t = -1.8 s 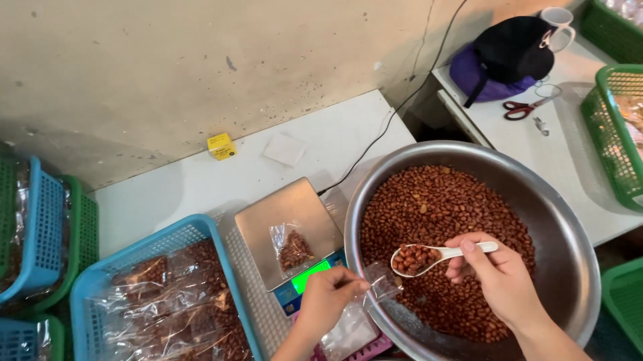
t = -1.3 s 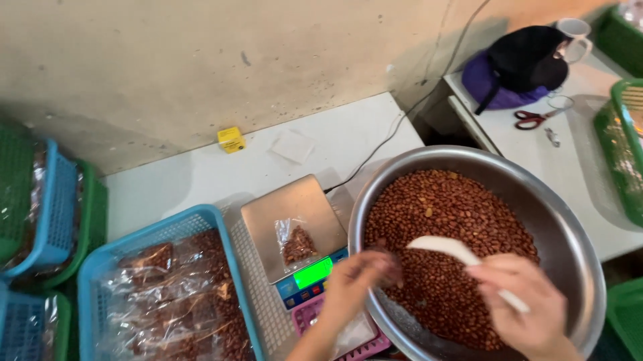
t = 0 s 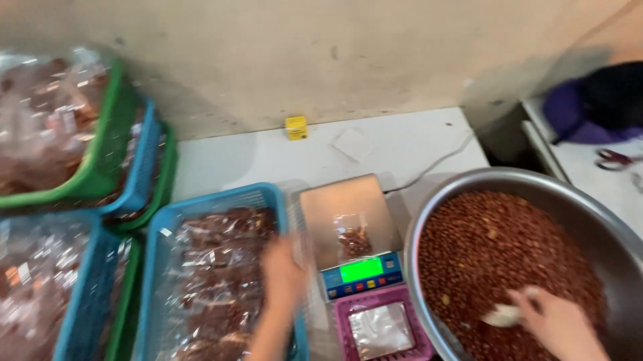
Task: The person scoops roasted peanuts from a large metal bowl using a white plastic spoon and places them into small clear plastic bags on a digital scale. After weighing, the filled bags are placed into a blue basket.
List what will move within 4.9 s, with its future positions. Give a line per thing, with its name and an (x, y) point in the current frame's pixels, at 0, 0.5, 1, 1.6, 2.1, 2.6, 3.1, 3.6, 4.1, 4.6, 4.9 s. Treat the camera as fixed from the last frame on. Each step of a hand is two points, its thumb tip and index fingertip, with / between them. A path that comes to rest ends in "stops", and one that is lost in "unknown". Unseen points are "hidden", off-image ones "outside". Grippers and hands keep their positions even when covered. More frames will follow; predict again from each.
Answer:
white plastic spoon: (508, 314) (467, 273) (481, 276) (516, 292) (579, 289) (454, 299) (451, 294) (454, 298) (449, 289) (451, 285) (449, 273)
small clear plastic bag: hidden hidden (362, 293) (452, 302) (424, 257) (346, 214) (411, 251) (418, 272) (406, 274) (391, 267) (384, 269)
left hand: (304, 258)/(307, 242) (379, 316)/(376, 305) (355, 291)/(361, 300) (442, 299)/(436, 298) (421, 253)/(424, 266) (336, 211)/(338, 197) (411, 265)/(398, 234) (420, 278)/(424, 261) (414, 284)/(407, 255) (396, 278)/(390, 258) (390, 281)/(381, 256)
right hand: (512, 299)/(518, 305) (472, 257)/(469, 276) (503, 268)/(486, 272) (539, 291)/(519, 288) (599, 317)/(590, 309) (467, 304)/(462, 298) (465, 298)/(456, 295) (472, 296)/(461, 296) (461, 296)/(454, 291) (460, 294)/(458, 287) (459, 281)/(454, 275)

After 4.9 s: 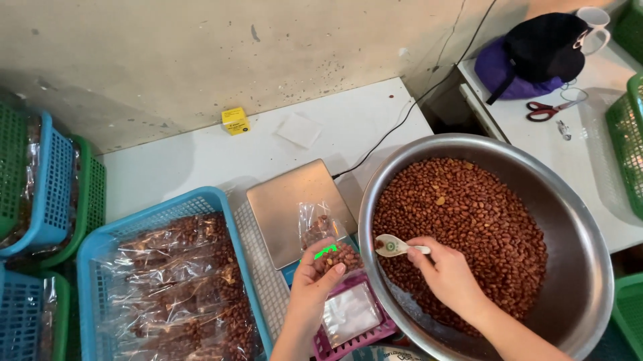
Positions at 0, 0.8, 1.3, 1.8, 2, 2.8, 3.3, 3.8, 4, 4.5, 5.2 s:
white plastic spoon: (402, 247) (469, 239) (484, 242) (425, 265) (418, 269) (475, 253) (458, 262) (448, 253) (425, 270) (430, 287) (436, 301)
small clear plastic bag: (337, 256) (385, 265) (373, 256) (281, 195) (283, 200) (392, 266) (416, 276) (303, 209) (276, 191) (387, 242) (408, 263)
left hand: (343, 267)/(333, 242) (394, 293)/(385, 250) (364, 246)/(373, 251) (274, 197)/(276, 184) (274, 199)/(272, 189) (401, 296)/(385, 239) (422, 301)/(416, 251) (301, 205)/(308, 211) (285, 195)/(282, 187) (378, 238)/(373, 229) (415, 276)/(422, 256)
right hand: (411, 253)/(407, 247) (493, 246)/(477, 238) (501, 267)/(492, 257) (434, 268)/(431, 263) (428, 268)/(423, 266) (504, 249)/(486, 247) (478, 288)/(465, 271) (466, 270)/(458, 256) (432, 274)/(431, 269) (436, 281)/(429, 273) (440, 298)/(420, 274)

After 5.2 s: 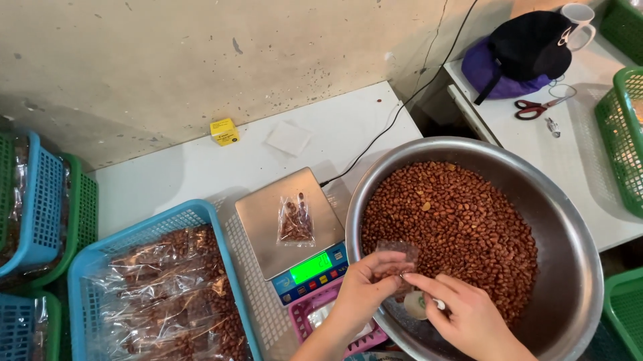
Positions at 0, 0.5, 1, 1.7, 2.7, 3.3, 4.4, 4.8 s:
white plastic spoon: (423, 304) (425, 303) (433, 309) (425, 304) (437, 299) (435, 303) (448, 299) (448, 286)
small clear plastic bag: (395, 267) (402, 280) (409, 295) (286, 208) (396, 260) (412, 275) (411, 283) (328, 247)
left hand: (401, 279)/(408, 259) (398, 268)/(414, 273) (410, 279)/(419, 288) (291, 206)/(288, 202) (407, 269)/(399, 238) (405, 287)/(417, 254) (416, 271)/(423, 272) (339, 247)/(334, 232)
right hand: (428, 300)/(407, 277) (430, 299)/(412, 266) (434, 303)/(414, 266) (427, 300)/(416, 262) (440, 295)/(426, 273) (437, 297)/(418, 276) (451, 296)/(431, 265) (454, 282)/(442, 256)

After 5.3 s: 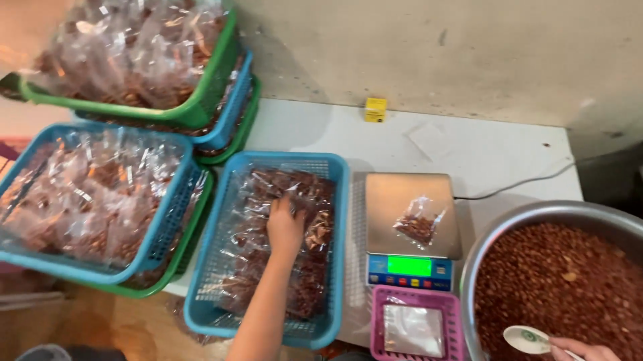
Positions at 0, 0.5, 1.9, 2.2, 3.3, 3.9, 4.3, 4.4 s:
white plastic spoon: (545, 344) (554, 346) (577, 332) (571, 338) (568, 335) (535, 325) (529, 305) (529, 295)
small clear plastic bag: hidden hidden (479, 322) (519, 333) (263, 187) (275, 185) stops
left hand: (303, 211)/(292, 197) (332, 192)/(305, 166) (477, 312)/(466, 310) (526, 332)/(528, 319) (266, 196)/(271, 181) (357, 250)/(357, 243) (414, 322)/(413, 308) (418, 328)/(415, 314)
right hand: (541, 342)/(542, 335) (552, 313)/(563, 323) (604, 334)/(583, 328) (577, 351)/(565, 334) (573, 350)/(569, 339) (551, 313)/(548, 318) (536, 293)/(528, 311) (536, 285)/(523, 293)

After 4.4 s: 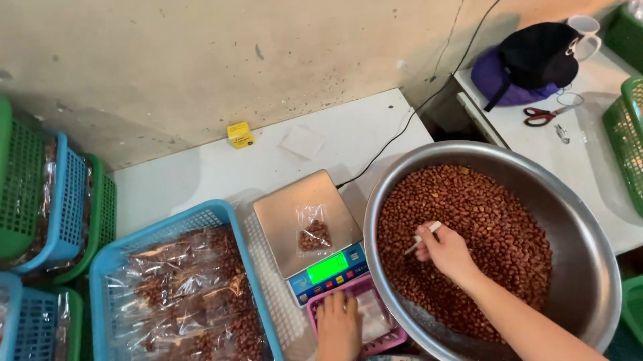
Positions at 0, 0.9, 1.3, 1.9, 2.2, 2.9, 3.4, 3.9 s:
white plastic spoon: (421, 240) (456, 258) (445, 275) (430, 268) (413, 276) (485, 253) (485, 253) (458, 258)
small clear plastic bag: hidden (390, 288) (417, 284) (300, 217) (300, 208) (406, 274) (320, 257) (152, 277)
left hand: (360, 316)/(353, 305) (378, 288)/(371, 291) (428, 294)/(421, 268) (308, 215)/(301, 211) (287, 208)/(281, 195) (409, 298)/(405, 254) (324, 258)/(326, 256) (174, 279)/(142, 278)
right hand: (422, 229)/(417, 240) (474, 251)/(458, 254) (454, 288)/(440, 280) (438, 272)/(433, 262) (421, 274)/(414, 272) (504, 257)/(489, 251) (501, 268)/(491, 262) (464, 259)/(461, 251)

